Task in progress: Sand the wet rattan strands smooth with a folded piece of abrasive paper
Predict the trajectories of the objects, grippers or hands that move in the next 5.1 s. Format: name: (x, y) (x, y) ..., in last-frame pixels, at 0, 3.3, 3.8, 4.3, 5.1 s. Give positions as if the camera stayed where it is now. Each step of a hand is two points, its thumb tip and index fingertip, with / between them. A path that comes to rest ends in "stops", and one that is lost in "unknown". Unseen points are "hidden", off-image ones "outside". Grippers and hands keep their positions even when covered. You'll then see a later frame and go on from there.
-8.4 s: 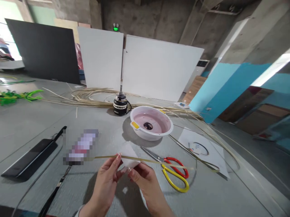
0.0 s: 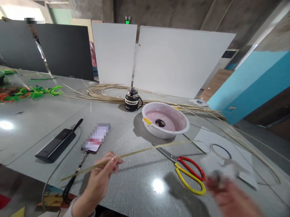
thin rattan strand: (125, 156) (149, 169) (150, 171) (153, 174) (158, 152)
folded white abrasive paper with logo: (215, 169) (207, 158) (281, 170) (174, 159) (151, 159)
right hand: (227, 177)/(223, 177) (203, 157)/(204, 159) (275, 171)/(274, 175) (189, 167)/(179, 170) (157, 156)/(155, 162)

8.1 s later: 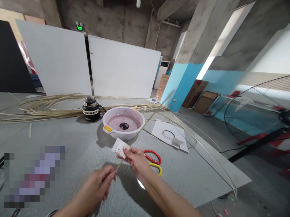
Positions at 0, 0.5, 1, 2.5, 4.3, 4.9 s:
thin rattan strand: (120, 164) (120, 167) (72, 142) (77, 141) (90, 146) (112, 154)
folded white abrasive paper with logo: (120, 148) (156, 128) (142, 135) (139, 176) (136, 137) (108, 154)
right hand: (125, 147)/(123, 149) (156, 129)/(156, 130) (147, 136)/(143, 140) (140, 172)/(140, 178) (142, 138)/(139, 141) (108, 148)/(109, 156)

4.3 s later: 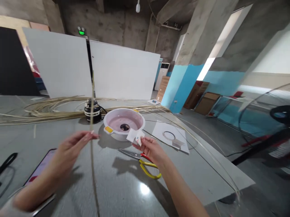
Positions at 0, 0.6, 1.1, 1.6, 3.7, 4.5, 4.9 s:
thin rattan strand: (92, 145) (113, 153) (114, 156) (79, 139) (42, 149) (86, 139) (70, 152)
folded white abrasive paper with logo: (135, 136) (108, 152) (116, 171) (145, 192) (155, 133) (118, 146) (112, 141)
left hand: (91, 135)/(94, 138) (113, 131)/(114, 135) (98, 126)/(97, 128) (69, 118)/(70, 124) (50, 147)/(55, 145) (91, 138)/(91, 138) (95, 144)/(95, 144)
right hand: (141, 138)/(139, 141) (108, 147)/(110, 154) (117, 165)/(120, 175) (143, 179)/(149, 190) (157, 133)/(156, 133) (119, 149)/(119, 145) (112, 144)/(112, 142)

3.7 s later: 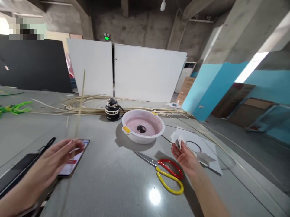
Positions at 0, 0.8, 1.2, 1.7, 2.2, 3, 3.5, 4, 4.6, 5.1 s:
thin rattan strand: (75, 140) (109, 137) (95, 147) (98, 160) (131, 154) (128, 160) (129, 159) (138, 157) (140, 149) (130, 163)
folded white abrasive paper with logo: (178, 142) (138, 149) (132, 143) (146, 135) (146, 136) (133, 149) (135, 148) (160, 135) (132, 152) (133, 151)
left hand: (81, 140)/(84, 138) (114, 137)/(113, 136) (116, 144)/(116, 143) (123, 169)/(126, 173) (124, 157)/(123, 165) (125, 162)/(123, 171) (126, 162)/(123, 172) (127, 164)/(124, 174) (127, 162)/(125, 174) (126, 164)/(124, 174)
right hand: (180, 142)/(179, 142) (140, 154)/(138, 148) (132, 147)/(131, 144) (147, 139)/(147, 137) (147, 140)/(145, 136) (132, 149)/(131, 151) (138, 144)/(136, 144) (156, 135)/(154, 135) (132, 152)/(131, 152) (135, 150)/(134, 149)

